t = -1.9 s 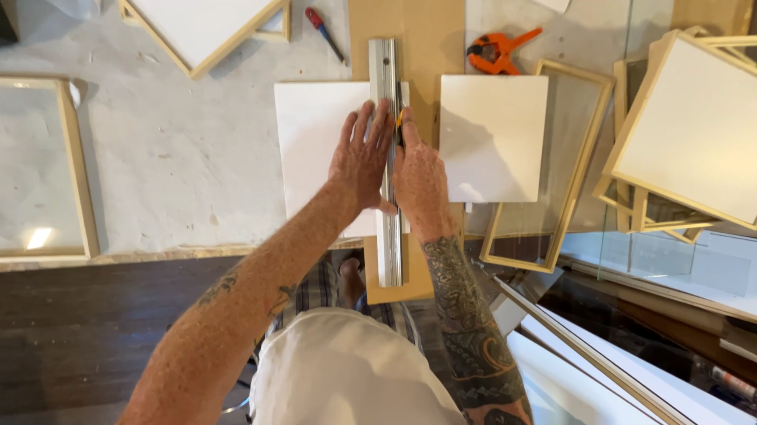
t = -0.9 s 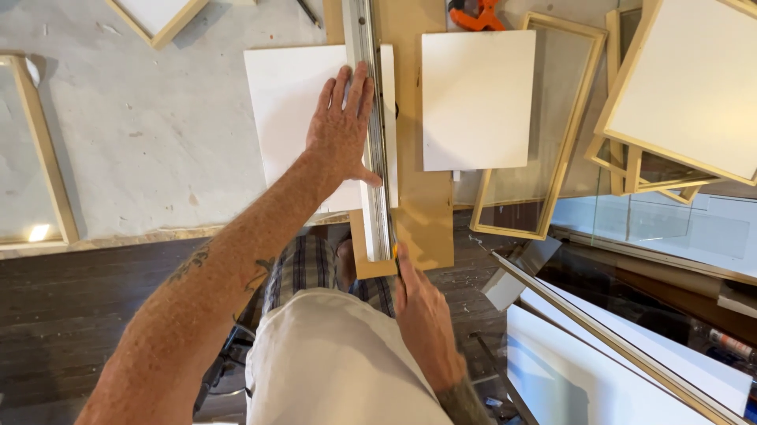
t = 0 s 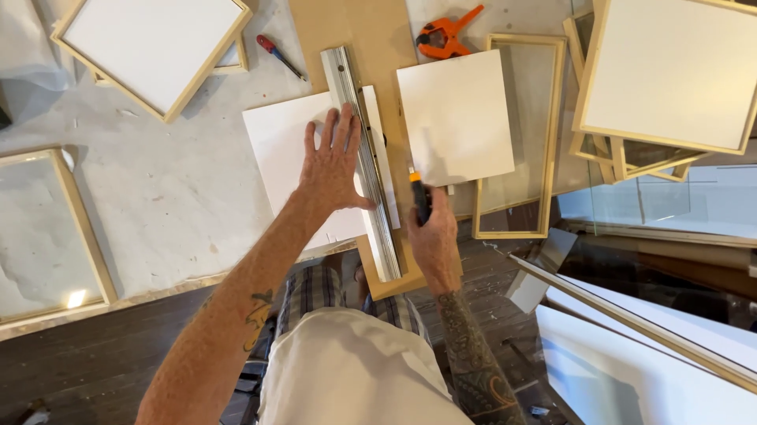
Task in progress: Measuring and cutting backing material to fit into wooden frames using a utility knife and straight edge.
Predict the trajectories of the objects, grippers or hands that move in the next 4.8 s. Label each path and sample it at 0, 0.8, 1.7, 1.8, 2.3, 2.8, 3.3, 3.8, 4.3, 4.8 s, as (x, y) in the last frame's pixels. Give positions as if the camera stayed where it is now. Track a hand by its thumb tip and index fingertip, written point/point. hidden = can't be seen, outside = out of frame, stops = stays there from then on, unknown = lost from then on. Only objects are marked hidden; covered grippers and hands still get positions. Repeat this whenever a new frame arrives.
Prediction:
black and orange utility knife: (419, 196) (408, 216) (364, 197) (351, 205) (356, 215) stops
white backing board: (296, 171) (296, 171) (173, 288) (162, 317) outside outside outside outside outside outside
wooden frame with glass: (45, 236) (45, 236) (45, 236) (45, 236) (45, 236) (45, 236) (54, 235) (44, 236) (40, 240) (44, 276)
left hand: (374, 209)/(359, 122) (305, 211)/(251, 182) (160, 296)/(162, 284) (151, 316)/(154, 299) outside outside outside outside outside outside
right hand: (410, 210)/(422, 190) (368, 229)/(403, 210) (350, 234)/(362, 199) (331, 238)/(338, 206) (108, 285)/(114, 254) (44, 273)/(63, 244) (46, 274)/(62, 234) (33, 271)/(27, 223) (42, 258)/(34, 215) (64, 283)/(73, 251)

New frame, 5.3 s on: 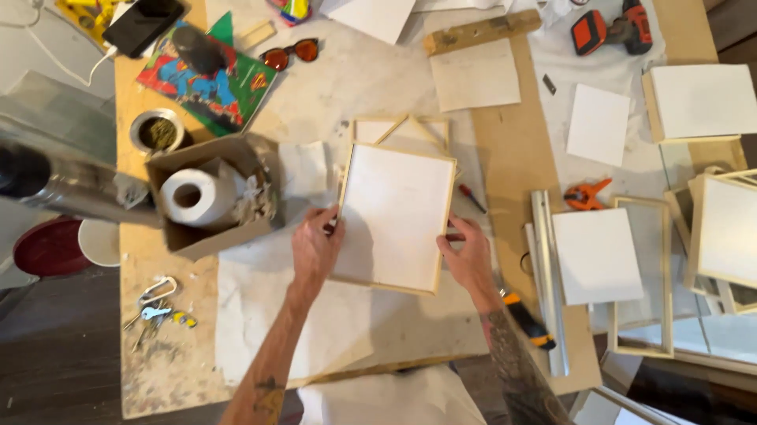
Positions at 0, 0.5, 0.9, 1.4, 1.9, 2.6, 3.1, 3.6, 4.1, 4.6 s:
black and orange utility knife: (526, 319) (526, 319) (526, 319) (526, 319) (526, 319) (526, 319) (526, 319) (526, 319) (482, 303) (453, 284)
metal straight edge: (549, 281) (549, 281) (549, 281) (549, 281) (549, 281) (549, 281) (549, 281) (547, 273) (532, 263) (540, 274)
white backing board: (394, 218) (405, 171) (408, 166) (402, 167) (395, 161) (368, 109) stops
wooden frame with glass: (394, 218) (405, 172) (408, 166) (402, 167) (395, 161) (368, 109) stops
stack of wooden frames with white backing: (402, 133) (402, 133) (402, 133) (360, 142) (348, 145) (415, 117) stops
left hand: (340, 224)/(338, 209) (356, 172)/(355, 162) (346, 182)/(328, 179) (345, 180)/(338, 179) (343, 173)/(330, 173) (311, 144)/(290, 133) (370, 319)/(371, 317) (493, 360)/(509, 340) (494, 318)/(499, 311) (502, 318)/(501, 291)
right hand: (440, 238)/(450, 216) (447, 187)/(455, 169) (449, 157)/(469, 149) (441, 158)/(455, 149) (435, 148)/(449, 141) (435, 117)/(448, 103) (546, 353)/(541, 350) (558, 305)/(568, 298) (546, 292)/(561, 271) (550, 294)/(560, 275)

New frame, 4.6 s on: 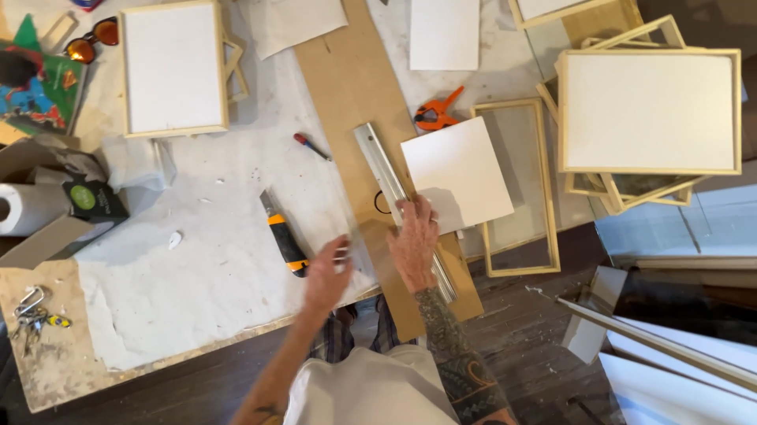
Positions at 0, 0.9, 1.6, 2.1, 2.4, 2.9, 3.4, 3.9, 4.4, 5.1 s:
black and orange utility knife: (285, 238) (232, 235) (244, 241) stops
metal straight edge: (401, 209) (344, 215) (291, 235) stops
thin white offcut strip: (382, 191) (382, 191) (392, 210) (512, 168) (484, 120) (459, 21) (483, 2) (397, 96) (453, 29) outside
squarish white backing board: (458, 175) (458, 175) (458, 175) (450, 183) (418, 156) (338, 128) (341, 77) (339, 106) (391, 18) (444, 3)
small white backing board: (445, 32) (445, 32) (445, 32) (445, 32) (445, 32) (437, 28) (433, 25) (374, 160) (408, 74) (456, 60)
left hand: (353, 263)/(348, 236) (259, 252)/(228, 241) (345, 250)/(343, 236) (434, 224)/(411, 209) (395, 189)/(396, 181) (327, 159)/(324, 158) (317, 103)/(304, 115) (316, 122)/(306, 124) (323, 280)/(324, 271) (341, 281)/(342, 271)
right hand: (391, 228)/(397, 206) (343, 248)/(348, 228) (391, 236)/(401, 220) (487, 193)/(503, 186) (464, 148)/(469, 145) (429, 59)/(477, 19) (445, 18)/(463, 10) (374, 116)/(389, 132) (419, 32)/(424, 37) (502, 0)/(522, 12)

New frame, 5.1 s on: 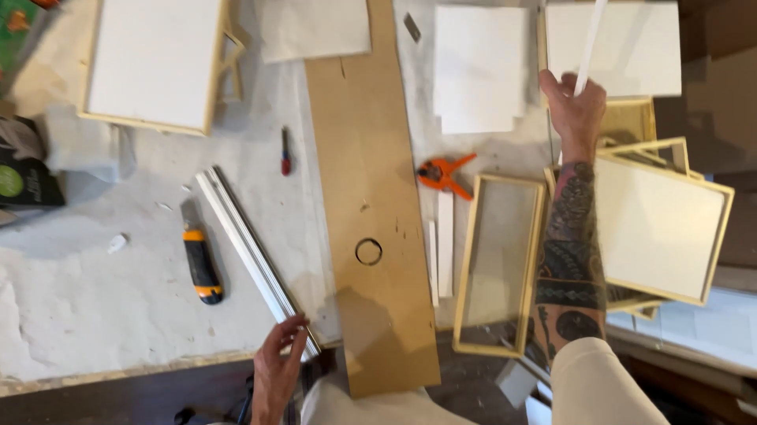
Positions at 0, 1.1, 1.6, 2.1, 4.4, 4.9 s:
thin white offcut strip: (585, 65) hidden hidden outside hidden hidden
pair of white offcut strips: (441, 248) hidden hidden outside hidden hidden
left hand: (303, 332)/(305, 318) outside unknown

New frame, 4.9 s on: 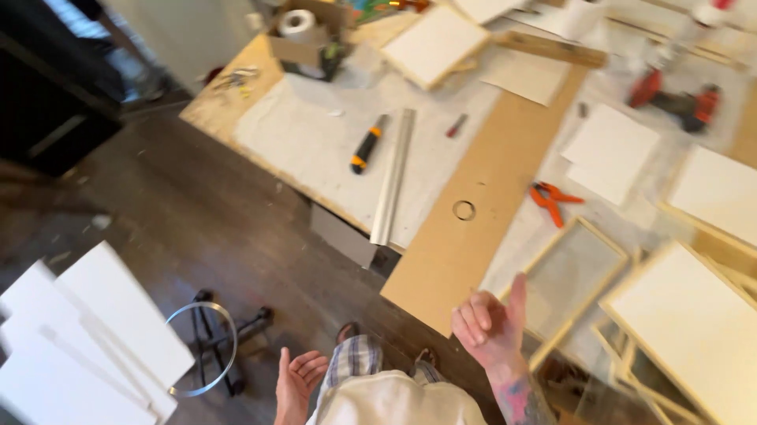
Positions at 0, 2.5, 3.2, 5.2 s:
rectangular white board offcut: (59, 384) hidden hidden (75, 404)
left hand: (287, 351)/(319, 354) (267, 345)/(300, 332) (365, 334)/(373, 333) outside
right hand: (523, 280)/(492, 334) outside (543, 424)/(525, 422) unknown

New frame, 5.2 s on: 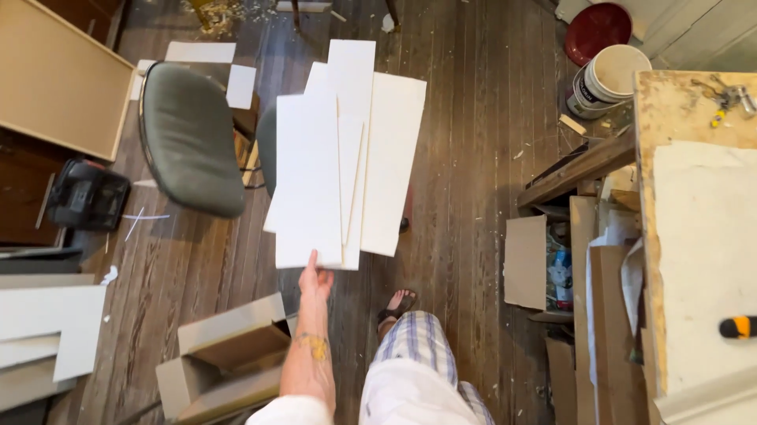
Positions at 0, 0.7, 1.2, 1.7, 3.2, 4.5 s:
long white backing board: (351, 130) (345, 140) (515, 180) outside outside outside
left hand: (317, 248)/(311, 263) (300, 254)/(302, 256) (309, 262)/(316, 259) (498, 279)/(493, 280) outside outside

